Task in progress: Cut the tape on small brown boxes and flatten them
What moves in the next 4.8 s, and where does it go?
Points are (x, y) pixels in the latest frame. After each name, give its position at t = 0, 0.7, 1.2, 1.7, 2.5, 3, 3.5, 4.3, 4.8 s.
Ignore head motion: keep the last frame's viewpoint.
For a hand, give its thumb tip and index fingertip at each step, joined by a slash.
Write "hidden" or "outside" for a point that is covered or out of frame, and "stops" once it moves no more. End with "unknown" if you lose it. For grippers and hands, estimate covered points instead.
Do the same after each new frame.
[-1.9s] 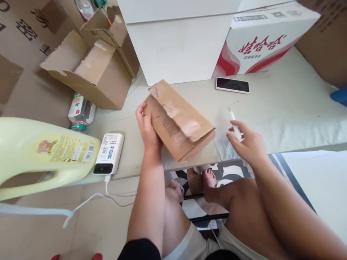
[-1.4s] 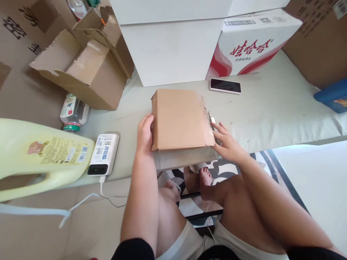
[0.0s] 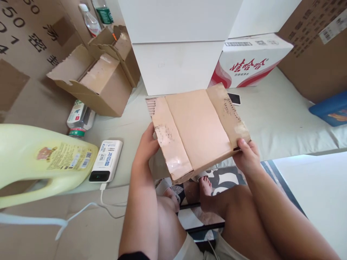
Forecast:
small brown cardboard box: (198, 131) (179, 124) (219, 127) (342, 48) hidden hidden hidden hidden hidden
small brown cardboard box: (95, 83) (95, 83) (95, 83) (95, 83) (95, 83) (100, 85) (188, 131) (188, 130) (185, 137)
left hand: (168, 135)/(163, 127) (140, 119)/(146, 118) (153, 117)/(160, 117) (168, 114)/(173, 115) (127, 120)/(133, 122) (107, 131)/(113, 131) (113, 119)/(125, 112) (141, 116)/(151, 111) (161, 118)/(153, 111)
right hand: (237, 137)/(230, 139) (222, 138)/(220, 142) (261, 145)/(256, 150) (333, 82)/(329, 86) (153, 105)/(150, 103) (105, 105)/(91, 102) (228, 150)/(218, 150) (226, 149)/(234, 127) (219, 146)/(223, 126)

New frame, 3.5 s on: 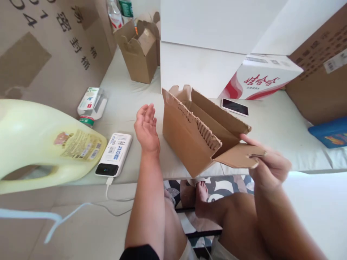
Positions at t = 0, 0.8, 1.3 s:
small brown cardboard box: (201, 134) (199, 133) (194, 140)
left hand: (137, 111)/(147, 106) (172, 113)/(176, 109) (185, 118)/(176, 109)
right hand: (250, 157)/(238, 156) (242, 156)/(255, 136) (236, 153)/(243, 134)

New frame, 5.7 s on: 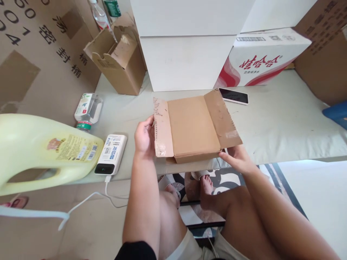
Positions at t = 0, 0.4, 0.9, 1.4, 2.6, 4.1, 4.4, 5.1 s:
small brown cardboard box: (194, 129) (193, 125) (204, 124) hidden (306, 63) (306, 63) (306, 63) hidden
small brown cardboard box: (118, 61) (118, 61) (118, 61) (118, 61) (118, 61) (106, 100) (173, 127) (215, 119)
left hand: (152, 119)/(162, 120) (162, 117)/(173, 121) unknown
right hand: (217, 152)/(214, 138) (215, 144)/(217, 139) (240, 136)/(233, 134) (237, 128)/(234, 127) unknown

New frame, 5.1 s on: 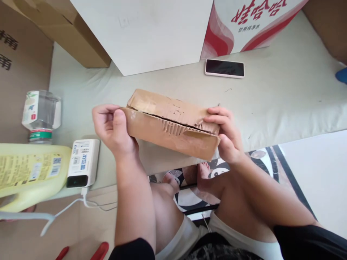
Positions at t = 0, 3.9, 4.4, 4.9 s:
white utility knife: hidden (215, 121) (254, 135) (244, 171)
right hand: (217, 137)/(203, 122) (212, 130)/(209, 125) (231, 136)/(237, 123) (229, 171)/(230, 167)

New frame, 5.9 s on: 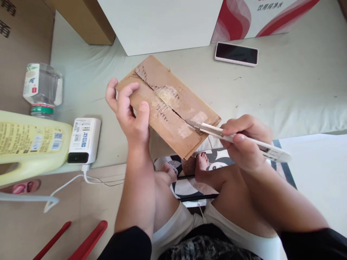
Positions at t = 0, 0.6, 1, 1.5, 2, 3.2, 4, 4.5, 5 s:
small brown cardboard box: (168, 107) (169, 106) (170, 105) (178, 100) (176, 91) (166, 83) (175, 83) (181, 92) (173, 89)
white utility knife: (241, 140) (266, 137) (235, 101) (223, 98) (214, 97) stops
left hand: (147, 103)/(137, 89) (145, 103)/(137, 88) (144, 104)/(128, 84) (195, 146)/(198, 121) (177, 128)/(163, 113) (122, 102)/(131, 103) (125, 99)/(134, 106) (141, 102)/(136, 100) unknown
right hand: (236, 137)/(222, 137) (269, 129)/(255, 142) (225, 106)/(229, 94) (206, 116)/(214, 100) (206, 117)/(206, 110) (206, 116)/(204, 95) (205, 115)/(206, 101) (235, 102)/(220, 104) (238, 99)/(223, 106)

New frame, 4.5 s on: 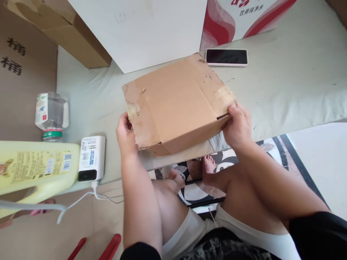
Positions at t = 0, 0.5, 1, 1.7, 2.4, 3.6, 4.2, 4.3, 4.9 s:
small brown cardboard box: (176, 105) (167, 108) (157, 103) outside outside stops
small brown cardboard box: (73, 35) (73, 35) (73, 35) (73, 35) (73, 35) (46, 40) (122, 142) (90, 159) (192, 115)
right hand: (230, 106)/(216, 108) (232, 103)/(220, 111) (214, 107)/(215, 116) outside (297, 51)/(293, 50) (58, 47)/(56, 45) (187, 129)/(182, 141) (213, 142)/(202, 140) (231, 133)/(218, 117)

